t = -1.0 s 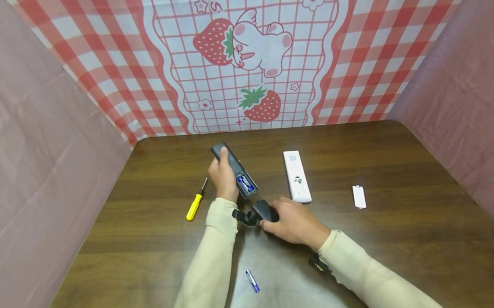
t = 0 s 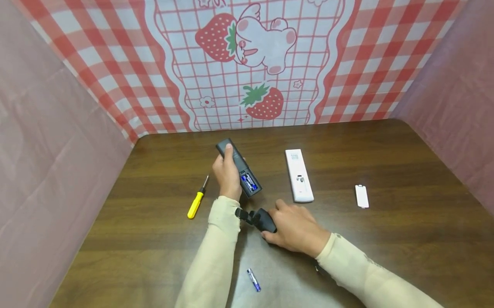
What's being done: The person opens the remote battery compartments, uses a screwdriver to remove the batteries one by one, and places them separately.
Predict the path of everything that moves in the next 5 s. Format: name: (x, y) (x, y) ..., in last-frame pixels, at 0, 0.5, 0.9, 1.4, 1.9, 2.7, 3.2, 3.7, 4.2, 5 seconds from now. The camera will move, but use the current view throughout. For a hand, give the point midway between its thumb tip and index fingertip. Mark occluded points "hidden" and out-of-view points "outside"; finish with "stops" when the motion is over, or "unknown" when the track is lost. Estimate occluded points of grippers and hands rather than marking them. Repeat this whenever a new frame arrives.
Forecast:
black remote control: (239, 168) (239, 167) (240, 168) (242, 168) (244, 170) (254, 173) (258, 174) (260, 174) stops
blue and silver battery: (248, 182) (248, 183) (249, 183) (249, 183) (252, 186) (255, 192) (258, 192) stops
left hand: (237, 148) (238, 148) (239, 148) (241, 150) (244, 150) (259, 153) (264, 154) (266, 154) (268, 155) (264, 154)
right hand: (271, 227) (272, 226) (271, 219) (272, 208) (272, 201) (275, 186) (276, 174) (273, 167) (271, 164) (267, 163)

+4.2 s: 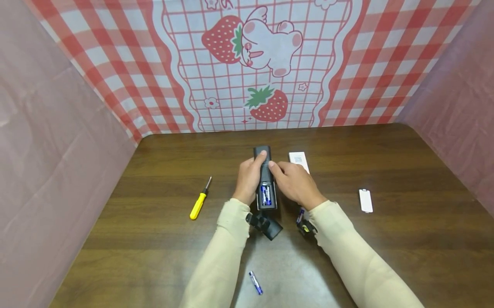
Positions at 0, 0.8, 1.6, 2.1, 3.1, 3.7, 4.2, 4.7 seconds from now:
black remote control: (266, 177) (267, 177) (269, 176) (274, 173) (280, 172) (281, 172) (280, 173) (279, 175)
blue and silver battery: (264, 196) (264, 196) (266, 195) (269, 191) (277, 190) (270, 188) stops

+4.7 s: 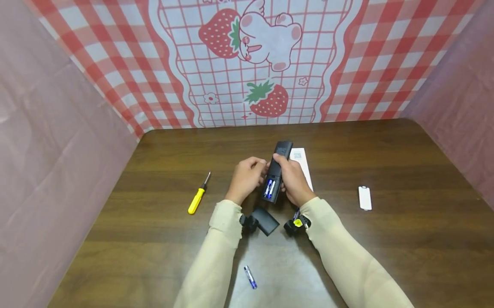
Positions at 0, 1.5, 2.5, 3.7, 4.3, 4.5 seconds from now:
yellow-handled screwdriver: (199, 194) hidden (202, 193) (203, 191) (210, 181) (215, 180)
left hand: (270, 163) (237, 185) (210, 190) (206, 193) (217, 179) (222, 180)

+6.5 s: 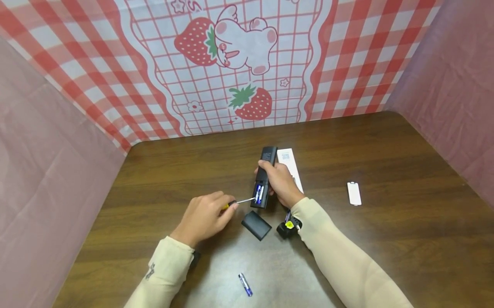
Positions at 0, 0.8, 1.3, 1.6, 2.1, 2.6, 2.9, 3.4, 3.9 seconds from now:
left hand: (241, 204) (244, 208) (246, 209) (248, 209) (250, 209) (249, 207) (245, 201) (248, 206) (247, 207)

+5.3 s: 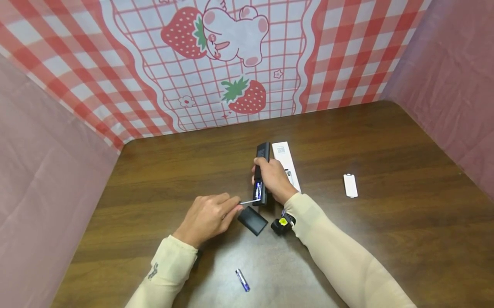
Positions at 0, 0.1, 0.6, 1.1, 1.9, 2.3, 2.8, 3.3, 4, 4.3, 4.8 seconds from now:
black remote control: (261, 174) (261, 174) (263, 173) (264, 171) (269, 167) stops
yellow-handled screwdriver: (232, 204) (232, 204) (232, 203) (230, 201) (230, 196) (230, 195) (231, 193) (231, 193) (231, 193) (232, 190) (234, 189)
blue and silver battery: (256, 191) (256, 191) (260, 189) (259, 186) (261, 183) (262, 187) hidden hidden (178, 184) stops
left hand: (245, 205) (245, 205) (244, 203) (243, 201) (241, 196) (242, 193) (244, 192) (243, 192) (243, 191) (243, 189) (245, 187)
right hand: (258, 163) (259, 163) (260, 162) (262, 162) (268, 159) (272, 159) (273, 157) (272, 157) (271, 156) (271, 153) (267, 153)

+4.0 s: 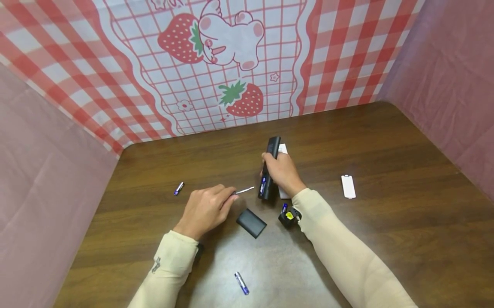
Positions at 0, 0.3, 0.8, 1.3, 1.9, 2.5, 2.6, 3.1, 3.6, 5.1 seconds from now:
yellow-handled screwdriver: (228, 195) (229, 193) (232, 191) (235, 191) (238, 188) stops
left hand: (241, 194) (240, 192) (243, 189) (245, 189) (249, 187) (248, 186) (248, 185) (249, 187) stops
right hand: (268, 158) (268, 155) (265, 155) (262, 157) (261, 157) (260, 159) (260, 159) (260, 159) (260, 159) (257, 163)

